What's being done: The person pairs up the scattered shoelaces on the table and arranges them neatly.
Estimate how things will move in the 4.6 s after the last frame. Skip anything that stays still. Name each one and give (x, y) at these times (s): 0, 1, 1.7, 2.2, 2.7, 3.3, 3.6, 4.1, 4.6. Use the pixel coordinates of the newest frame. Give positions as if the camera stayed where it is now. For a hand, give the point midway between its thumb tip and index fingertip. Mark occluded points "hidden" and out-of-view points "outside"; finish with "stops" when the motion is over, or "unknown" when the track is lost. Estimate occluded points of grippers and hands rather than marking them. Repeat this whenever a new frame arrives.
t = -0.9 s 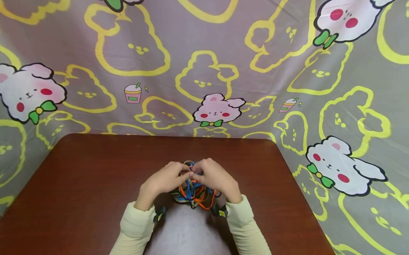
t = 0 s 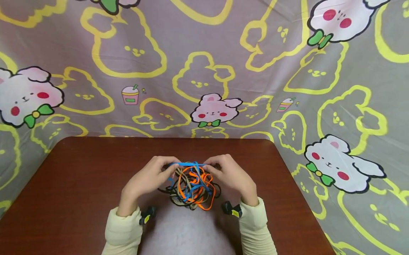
blue shoelace: (191, 164) (186, 153) (183, 151) (184, 151) (181, 151) (180, 149) (179, 149) stops
left hand: (181, 168) (152, 146) (133, 144) (130, 144) (119, 142) (110, 141) (103, 141) (102, 139) (92, 142)
right hand: (202, 170) (213, 164) (220, 161) (229, 157) (233, 157) (244, 156) (248, 154) (254, 153) (256, 152)

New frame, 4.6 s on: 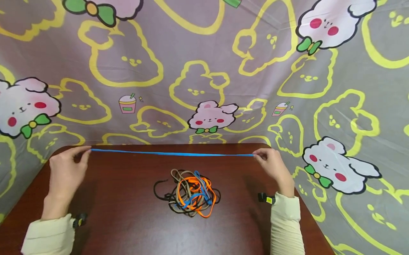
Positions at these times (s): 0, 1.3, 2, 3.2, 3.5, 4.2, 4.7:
left hand: (89, 150) (87, 157) (94, 160) (102, 160) (104, 159) (114, 153) (149, 158)
right hand: (254, 157) (250, 154) (244, 152) (240, 156) (240, 155) (230, 150) (197, 173)

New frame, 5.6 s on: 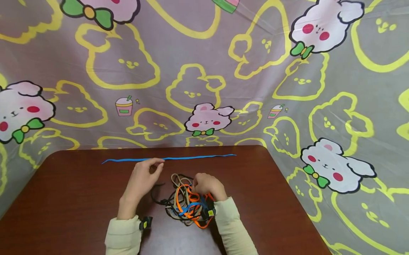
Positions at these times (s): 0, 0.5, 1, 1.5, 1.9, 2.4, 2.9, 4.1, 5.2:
blue shoelace: (195, 204) (193, 203) (193, 205) (191, 206) (190, 182) (194, 177) (198, 167) (191, 160) (186, 153)
left hand: (164, 164) (183, 169) (184, 171) (184, 171) (189, 178) (193, 183) (183, 168) (161, 157) (147, 155)
right hand: (196, 191) (193, 189) (187, 199) (190, 192) (190, 181) (194, 176) (202, 169) (207, 167) (216, 155)

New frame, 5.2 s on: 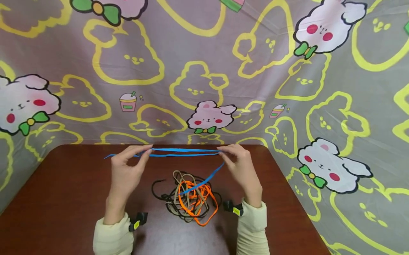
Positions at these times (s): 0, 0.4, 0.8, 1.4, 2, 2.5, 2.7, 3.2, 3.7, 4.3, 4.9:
blue shoelace: (189, 150) (186, 146) (183, 145) (180, 147) (176, 150) (172, 153) (170, 154) (172, 157) (171, 157) (171, 162) (171, 160)
left hand: (151, 150) (138, 146) (129, 143) (113, 149) (93, 148) (81, 150) (79, 154) (82, 159) (88, 160) (97, 166) (101, 164)
right hand: (217, 153) (225, 148) (233, 147) (241, 147) (247, 151) (249, 153) (249, 155) (253, 156) (251, 156) (242, 161) (240, 162)

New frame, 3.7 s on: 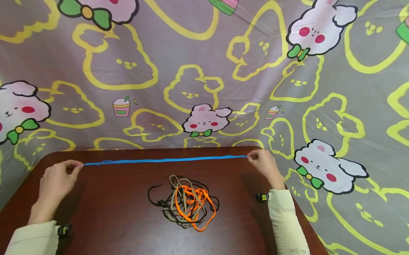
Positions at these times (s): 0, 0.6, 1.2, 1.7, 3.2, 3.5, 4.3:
black shoelace: (202, 203) (202, 203) (202, 203) (202, 203) (202, 203) (202, 203) (197, 186)
left hand: (80, 167) (90, 173) (94, 170) (97, 168) (113, 158) (149, 159) (173, 168)
right hand: (248, 158) (239, 163) (237, 164) (236, 162) (223, 160) (204, 175) (199, 188)

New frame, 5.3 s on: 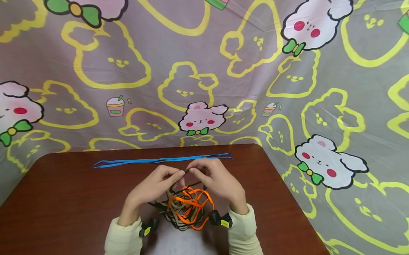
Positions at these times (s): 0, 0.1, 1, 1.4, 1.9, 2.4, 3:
black shoelace: (187, 171) (187, 171) (185, 161) (183, 160) (175, 155) (173, 155) (164, 154)
left hand: (182, 181) (181, 181) (152, 166) (141, 165) (118, 162) (101, 166) (58, 164)
right hand: (187, 172) (189, 172) (212, 166) (217, 164) (224, 153) (234, 151) (244, 151)

